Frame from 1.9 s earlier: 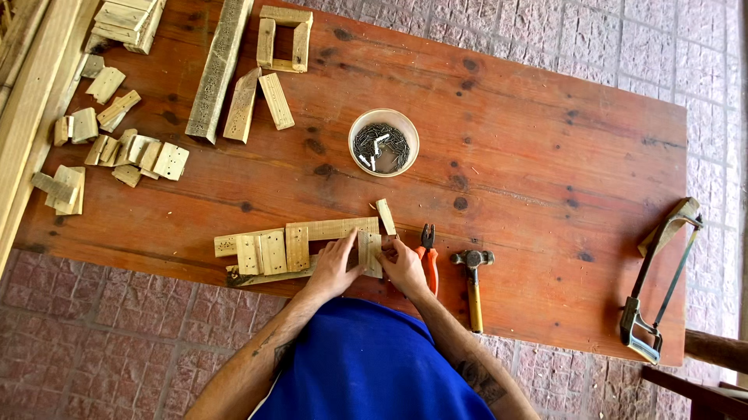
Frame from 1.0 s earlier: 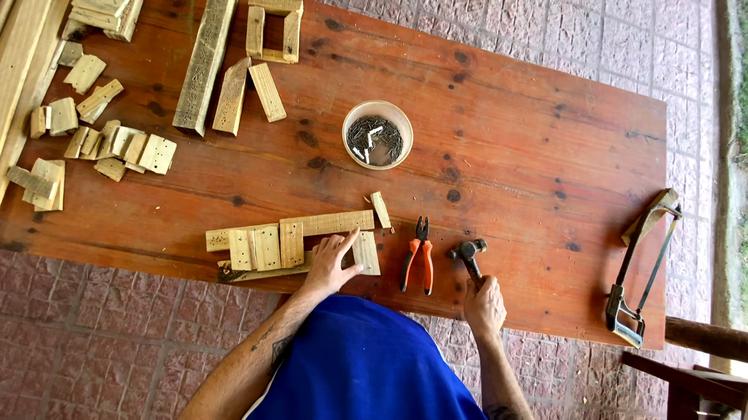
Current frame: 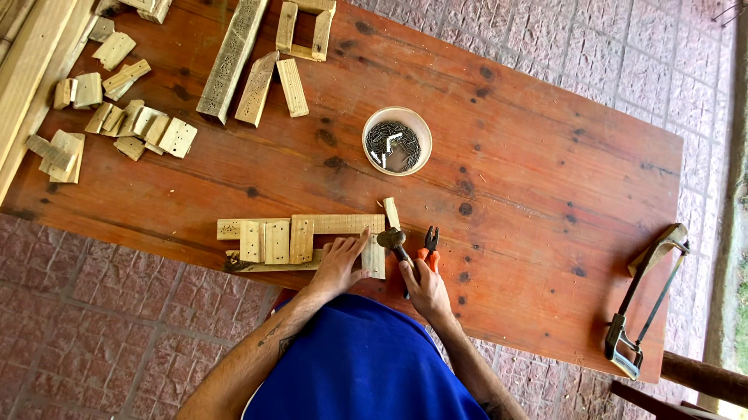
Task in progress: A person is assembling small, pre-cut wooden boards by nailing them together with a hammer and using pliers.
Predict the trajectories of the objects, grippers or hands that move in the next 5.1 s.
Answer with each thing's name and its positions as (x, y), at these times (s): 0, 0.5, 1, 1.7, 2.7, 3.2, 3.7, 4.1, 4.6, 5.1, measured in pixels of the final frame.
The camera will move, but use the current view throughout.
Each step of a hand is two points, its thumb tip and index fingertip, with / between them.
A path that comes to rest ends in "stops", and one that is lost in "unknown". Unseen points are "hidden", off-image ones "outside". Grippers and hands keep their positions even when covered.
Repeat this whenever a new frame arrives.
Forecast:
hammer with yellow wooden handle: (401, 252) (402, 252) (403, 253) (400, 243) (402, 275) (412, 287) (400, 287) (400, 286) (409, 292) (393, 291)
right hand: (402, 264)/(408, 276) (404, 262)/(409, 276) (403, 266)/(407, 275) (400, 258)/(408, 273) (405, 288)/(415, 302) (412, 294)/(413, 304) (403, 297)/(410, 305) (404, 298)/(413, 306) (408, 299)/(415, 304) (399, 301)/(411, 305)

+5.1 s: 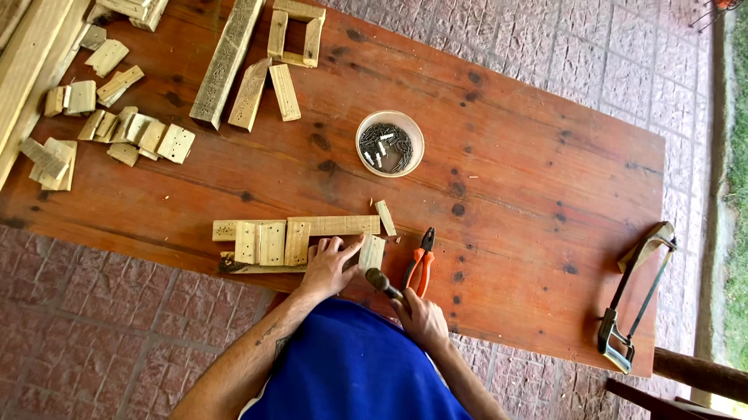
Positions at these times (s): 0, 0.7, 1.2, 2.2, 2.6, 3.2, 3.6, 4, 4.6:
hammer with yellow wooden handle: (389, 289) (412, 282) (454, 279) (570, 300) stops
orange-handled pliers: (423, 257) (423, 257) (423, 257) (429, 250) (433, 260) (418, 255) (428, 262) (425, 268) (433, 268)
small grey-faced wooden board: (370, 255) (372, 253) (375, 257) (361, 256) (356, 253) (371, 257) (389, 265) (387, 266) (396, 267)
left hand: (364, 264)/(365, 234) (362, 266)/(357, 250) (365, 266)/(365, 244) (357, 224)/(385, 248) (341, 213)/(377, 247) (358, 217)/(393, 258) (374, 216)/(408, 270) (378, 225)/(403, 282) (396, 232)/(406, 287)
right hand: (396, 300)/(407, 304) (404, 298)/(414, 298) (442, 295)/(448, 302) (403, 272)/(423, 271) (431, 264)/(427, 276) (409, 275)/(427, 275) (429, 269)/(441, 245) (435, 282)/(439, 270) (447, 284)/(444, 261)

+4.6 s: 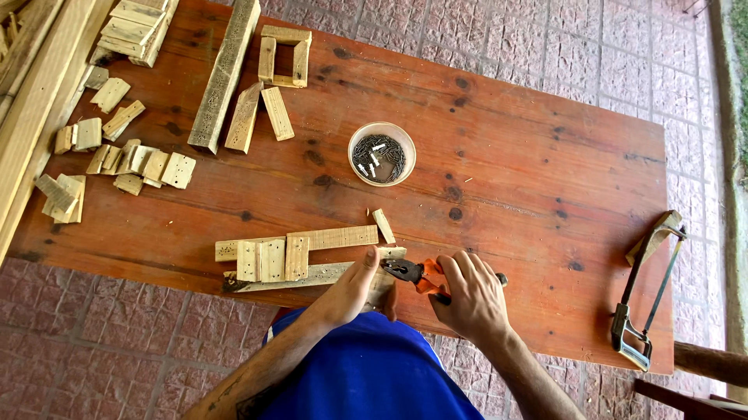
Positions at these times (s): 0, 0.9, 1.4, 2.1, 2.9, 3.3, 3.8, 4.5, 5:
orange-handled pliers: (423, 275) (430, 277) (430, 277) (432, 271) (422, 271) (428, 279) (429, 280) (422, 181) (423, 153)
small grey-faced wooden board: (385, 276) (391, 277) (393, 274) (396, 276) (396, 274) (399, 276) (400, 277) (344, 260) (335, 255)
left hand: (381, 242)/(397, 296) (391, 251)/(418, 290) (392, 252)/(410, 284) (387, 253)/(420, 265) (385, 266)/(406, 251) (416, 291)/(412, 283) (417, 289)/(411, 278) (356, 264)/(348, 257) (320, 232)/(357, 243)
right hand: (442, 291)/(437, 268) (440, 283)/(443, 270) (440, 288)/(442, 263) (448, 278)/(446, 264) (427, 291)/(435, 266) (438, 296)/(446, 283) (444, 301)/(452, 285) (418, 207)/(431, 201) (415, 179)/(430, 175)

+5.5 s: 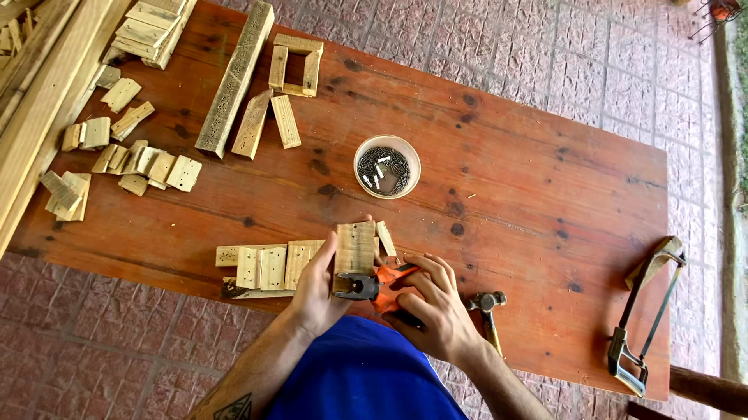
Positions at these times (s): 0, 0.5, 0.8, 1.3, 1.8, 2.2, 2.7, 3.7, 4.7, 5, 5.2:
orange-handled pliers: (381, 288) (378, 307) (369, 326) (366, 330) (364, 358) (376, 342) (363, 356) (357, 371) (420, 191) (429, 181) (425, 179)
small grey-faced wooden board: (354, 255) (348, 277) (333, 300) (332, 301) (327, 326) (347, 314) (337, 345) (328, 360) (328, 276) (318, 278) (324, 278)
left hand: (331, 229)/(370, 217) (330, 238)/(368, 244) (338, 252)/(346, 259) (340, 247)/(338, 273) (337, 263)/(331, 292) (359, 263)/(352, 284) (373, 290)/(350, 307) (360, 325)/(332, 327) (318, 270)/(318, 270) (305, 279)/(308, 276) (307, 280)/(310, 274)
right hand: (382, 312)/(396, 301) (393, 320)/(397, 287) (374, 340)/(376, 308) (370, 348)/(382, 328) (372, 372)/(383, 345) (421, 343)/(402, 323) (400, 375)/(387, 339) (363, 385)/(369, 362) (410, 211)/(419, 220) (416, 201)/(431, 208) (415, 206)/(428, 199)

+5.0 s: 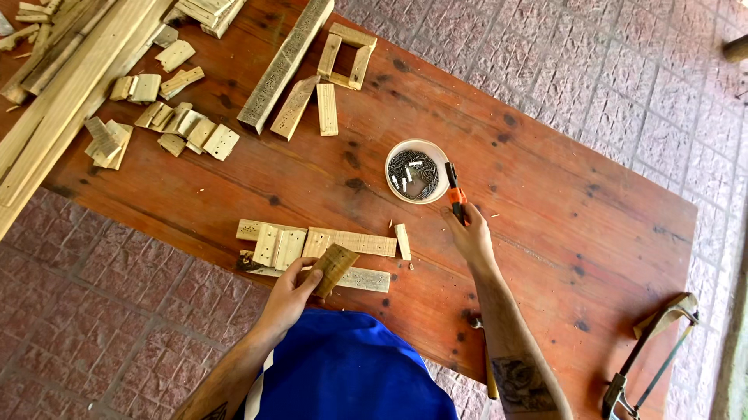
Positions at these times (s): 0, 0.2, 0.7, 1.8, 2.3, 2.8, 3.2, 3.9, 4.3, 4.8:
orange-handled pliers: (456, 194) (454, 192) (451, 235) (446, 273) stops
small grey-faced wooden board: (332, 270) (337, 270) (324, 259) (168, 215) (157, 184) (157, 184) (157, 184) (157, 184) hidden hidden
assembly of long slats and nailed cross boards: (310, 251) (310, 251) (310, 251) (291, 241) (288, 237) stops
small stack of thin wooden boards: (107, 142) (107, 142) (107, 142) (107, 142) (107, 142) (109, 132) (115, 134) (130, 138) (163, 168) (111, 148)
left hand: (321, 268)/(322, 266) (321, 270)/(324, 264) (317, 276)/(313, 251) (161, 227)/(152, 226) (116, 173)/(113, 164) (121, 146)/(85, 120) (124, 145)/(96, 121) (136, 151)/(106, 123) (159, 181)/(139, 144) (166, 155)/(157, 128)
right hand: (441, 212)/(454, 222) (440, 217)/(454, 211) (441, 248)/(453, 238) (339, 283)/(346, 260) (324, 286)/(333, 259) (322, 288)/(338, 262) (323, 288)/(337, 261) (323, 287)/(337, 262) (324, 287)/(333, 260) (312, 269)/(323, 259)

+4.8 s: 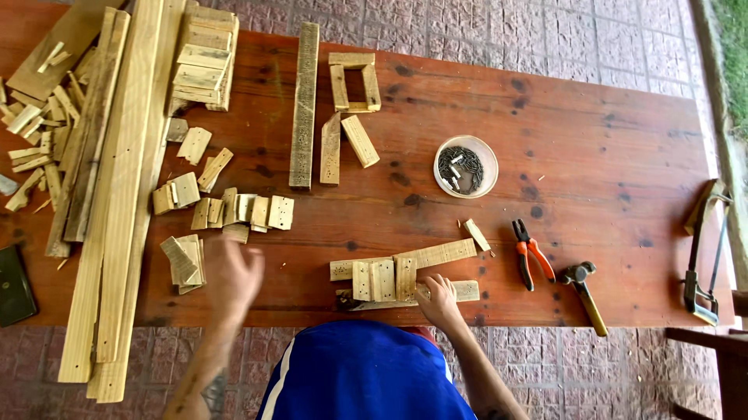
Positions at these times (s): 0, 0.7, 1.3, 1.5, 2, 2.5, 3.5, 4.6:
left hand: (254, 252)/(238, 231) (389, 314)/(391, 258) (437, 251)/(423, 251) (441, 265)/(426, 258) (438, 256)/(419, 253) (436, 253)/(419, 250) (483, 269)/(458, 277) (473, 261)/(449, 266)
right hand: (413, 296)/(417, 282) (406, 282)/(413, 280) (393, 289)/(410, 285) (387, 296)/(410, 286) (384, 297)/(408, 288) (387, 299)/(410, 290) (420, 275)/(425, 276) (405, 262)/(413, 251)

